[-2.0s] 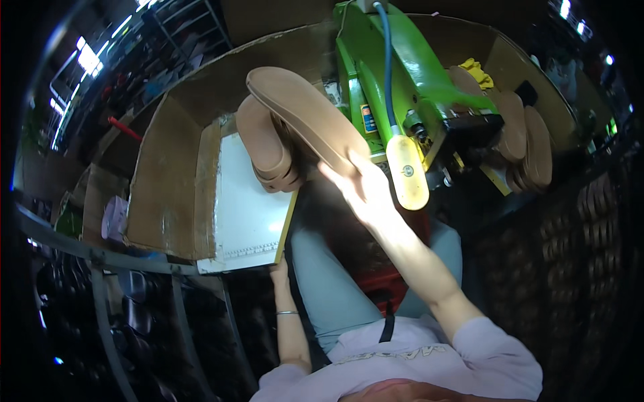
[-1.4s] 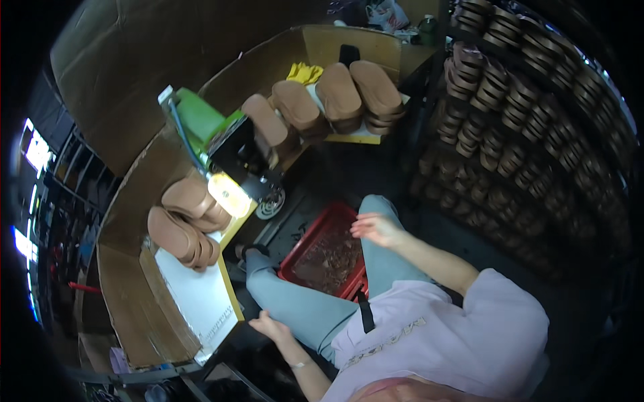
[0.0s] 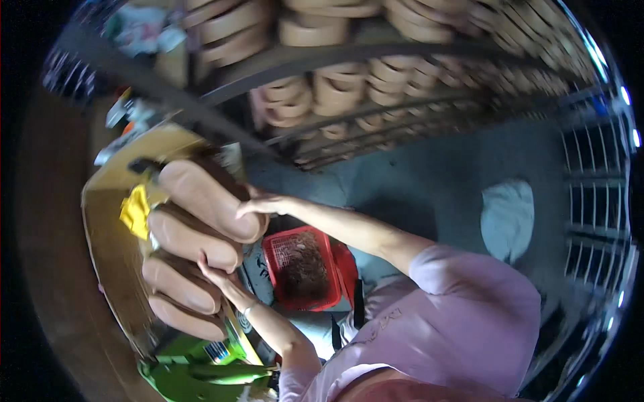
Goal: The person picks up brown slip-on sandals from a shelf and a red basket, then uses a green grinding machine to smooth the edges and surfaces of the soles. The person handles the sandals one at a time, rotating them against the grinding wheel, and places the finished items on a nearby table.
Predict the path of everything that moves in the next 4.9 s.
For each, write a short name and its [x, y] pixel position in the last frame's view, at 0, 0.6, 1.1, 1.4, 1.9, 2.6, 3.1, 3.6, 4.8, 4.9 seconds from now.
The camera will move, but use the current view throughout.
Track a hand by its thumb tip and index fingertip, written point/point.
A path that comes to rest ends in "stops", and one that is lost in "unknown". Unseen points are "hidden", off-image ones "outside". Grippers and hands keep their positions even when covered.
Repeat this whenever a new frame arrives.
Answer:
double stack of brown soles: [201, 219] [223, 236] [349, 236] [441, 206] [505, 175] [479, 131] hidden hidden hidden hidden
double stack of brown soles: [185, 299] [185, 299] [185, 299] [185, 299] [185, 299] [185, 299] [185, 299] [185, 299] [196, 284] [201, 280]
left hand: [199, 252]/[208, 239] [221, 273]/[222, 255] [315, 280]/[315, 272] [415, 222]/[403, 218] [483, 178]/[479, 175] [455, 125]/[452, 125] [441, 108]/[441, 108] [403, 226]/[408, 227] [210, 305]/[203, 295] [217, 302]/[208, 292]
right hand: [238, 219]/[244, 183] [252, 234]/[242, 194] [392, 255]/[377, 219] [446, 245]/[447, 223] [508, 208]/[506, 198] [485, 140]/[481, 133] [476, 112]/[478, 106] [474, 162]/[469, 155] [205, 256]/[198, 241] [214, 252]/[207, 236]

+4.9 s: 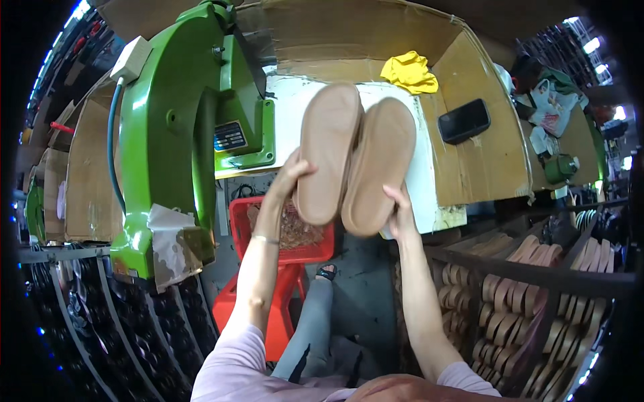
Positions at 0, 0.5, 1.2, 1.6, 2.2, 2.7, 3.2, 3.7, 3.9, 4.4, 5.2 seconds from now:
double stack of brown soles: [355, 159] [386, 353] outside outside outside outside hidden hidden hidden hidden hidden
left hand: [314, 166]/[317, 146] [308, 323]/[316, 305] outside outside outside/[422, 399] outside/[401, 400] [293, 393]/[294, 390] [227, 353]/[232, 352] [192, 323]/[198, 325] [131, 194]/[144, 185] [131, 145]/[151, 142]
right hand: [388, 188]/[390, 169] [382, 372]/[404, 331] outside outside outside outside outside/[365, 401] [334, 383]/[344, 372] [316, 360]/[328, 347] [218, 222]/[227, 209] [183, 150]/[191, 149]

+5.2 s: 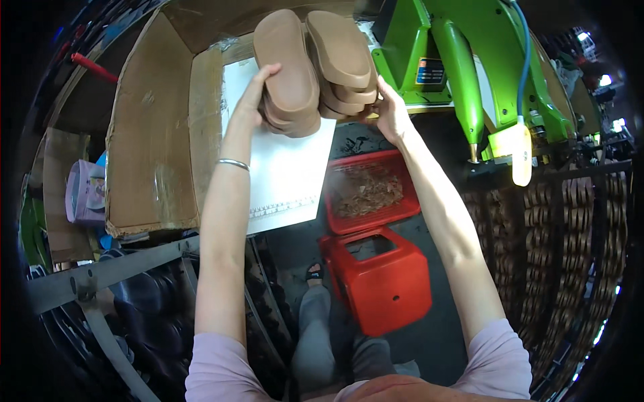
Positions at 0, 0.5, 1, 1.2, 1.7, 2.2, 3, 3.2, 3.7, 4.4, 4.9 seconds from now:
stack of brown soles: [287, 70] [285, 80] [279, 230] [305, 302] [452, 384] [474, 391] [485, 362] [495, 350] [501, 340] hidden hidden
stack of brown soles: [342, 58] [340, 68] [344, 219] [378, 304] [455, 390] outside [471, 383] [485, 372] [501, 348] [498, 343] [495, 343]
left hand: [278, 60]/[284, 72] [269, 62]/[280, 76] [265, 253]/[270, 230] [292, 323]/[296, 304] [437, 387]/[433, 375] [467, 388]/[462, 381] [490, 356]/[484, 352] [496, 348]/[491, 345] [501, 338]/[496, 335] [504, 335]/[498, 332] [478, 360]/[471, 355]
right hand: [386, 74]/[364, 82] [356, 65]/[345, 73] [357, 262]/[355, 212] [379, 340]/[381, 288] outside/[450, 389] outside [471, 393]/[468, 387] [484, 384]/[483, 377] [499, 360]/[501, 352] [502, 353]/[498, 351] [466, 375]/[460, 375]

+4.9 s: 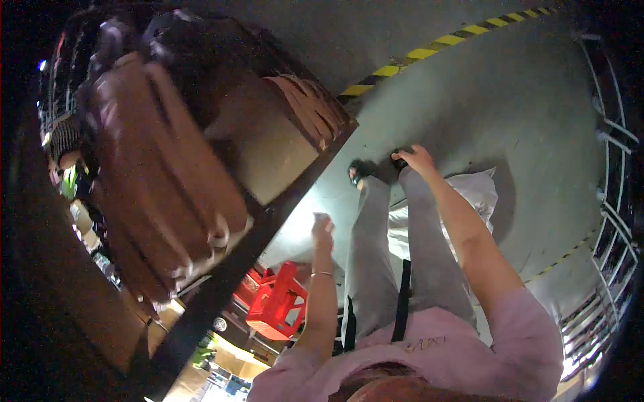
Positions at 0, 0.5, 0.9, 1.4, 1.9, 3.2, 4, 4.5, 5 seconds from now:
bundle of untrimmed brown soles: hidden hidden hidden hidden [206, 248] [201, 246] [212, 258] [224, 267] [253, 332]
left hand: [319, 216]/[322, 212] [356, 271]/[360, 266] [342, 316]/[344, 315] [369, 313]/[375, 311] [291, 300]/[295, 299] [200, 247]/[200, 242] [207, 266]/[212, 254] [236, 285]/[238, 271] [275, 343]/[275, 335]
right hand: [400, 154]/[410, 149] [423, 221]/[429, 216] [341, 272]/[342, 256] [286, 251]/[287, 242] [232, 258]/[236, 251] [198, 238]/[205, 233] [210, 245]/[217, 236] [233, 260]/[241, 248] [249, 327]/[252, 316]

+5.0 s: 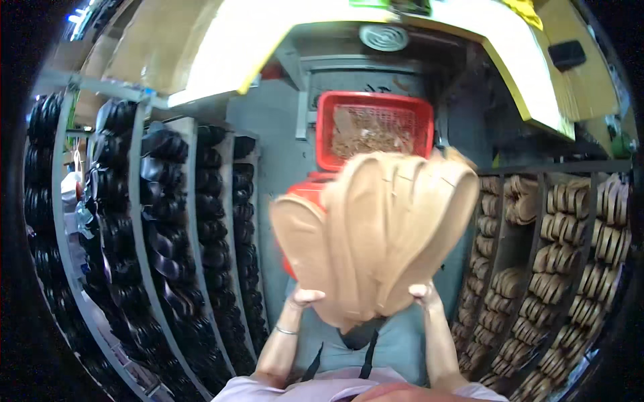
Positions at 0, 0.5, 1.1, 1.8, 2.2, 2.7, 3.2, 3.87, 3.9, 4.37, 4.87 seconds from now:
bundle of untrimmed brown soles: [374, 236] outside hidden hidden hidden outside stops
double stack of untrimmed brown soles: [519, 199] [519, 199] [519, 199] [514, 207] [518, 215] [458, 242] [229, 31] outside stops
red plastic stool: [300, 206] [300, 206] [300, 206] [300, 206] [300, 206] [300, 206] [300, 206] [338, 216] [337, 215] [347, 186] [346, 181]
left hand: [321, 294]/[322, 259] [224, 16]/[230, 10] [453, 176]/[449, 176] [522, 193]/[517, 189] [520, 207]/[515, 201] [427, 277]/[417, 247] [153, 97]/[180, 80] [321, 289]/[320, 273] [320, 283]/[318, 269] [310, 202]/[310, 203] [266, 115]/[255, 109]
right hand: [410, 289]/[407, 260] outside [491, 250]/[487, 249] [525, 225]/[516, 221] [524, 239]/[517, 230] [453, 299]/[447, 290] [254, 58]/[275, 40] [376, 236]/[380, 220] [371, 233]/[375, 215] [357, 215]/[364, 190] [373, 194]/[363, 184]

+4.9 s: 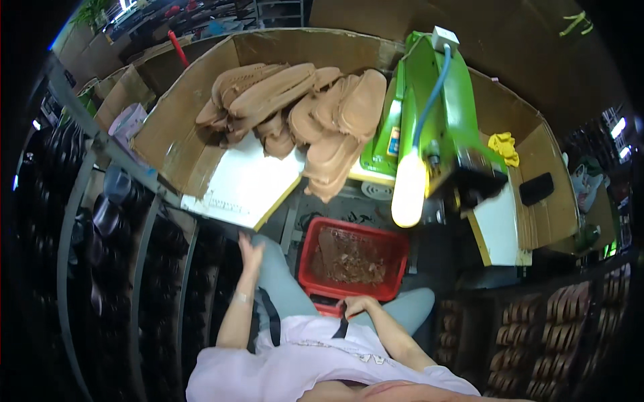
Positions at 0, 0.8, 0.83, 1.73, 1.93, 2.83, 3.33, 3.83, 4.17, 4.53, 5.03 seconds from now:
brown sandal sole: [330, 156] [330, 156] [330, 156] [266, 216] [316, 262] [390, 282] [434, 265] [388, 256] [371, 262] [393, 271] [420, 278]
red plastic stool: [327, 308] [345, 313] [346, 314] [340, 306] stops
left hand: [267, 240]/[257, 230] [302, 214]/[296, 204] [317, 211]/[300, 193] [238, 247]/[221, 215] [277, 273]/[278, 237] [393, 257]/[396, 244] [406, 254]/[408, 242] [335, 246]/[337, 231] [314, 279]/[318, 267] [394, 249]/[396, 237] [391, 265]/[393, 242]
right hand: [349, 320]/[340, 309] [352, 300]/[357, 287] [352, 300]/[357, 287] [342, 163]/[327, 161] [370, 245]/[338, 241] [373, 333]/[382, 315] [480, 285]/[487, 277] [450, 254]/[457, 244] [412, 245]/[422, 237] [389, 276]/[407, 259] [454, 310]/[458, 301]

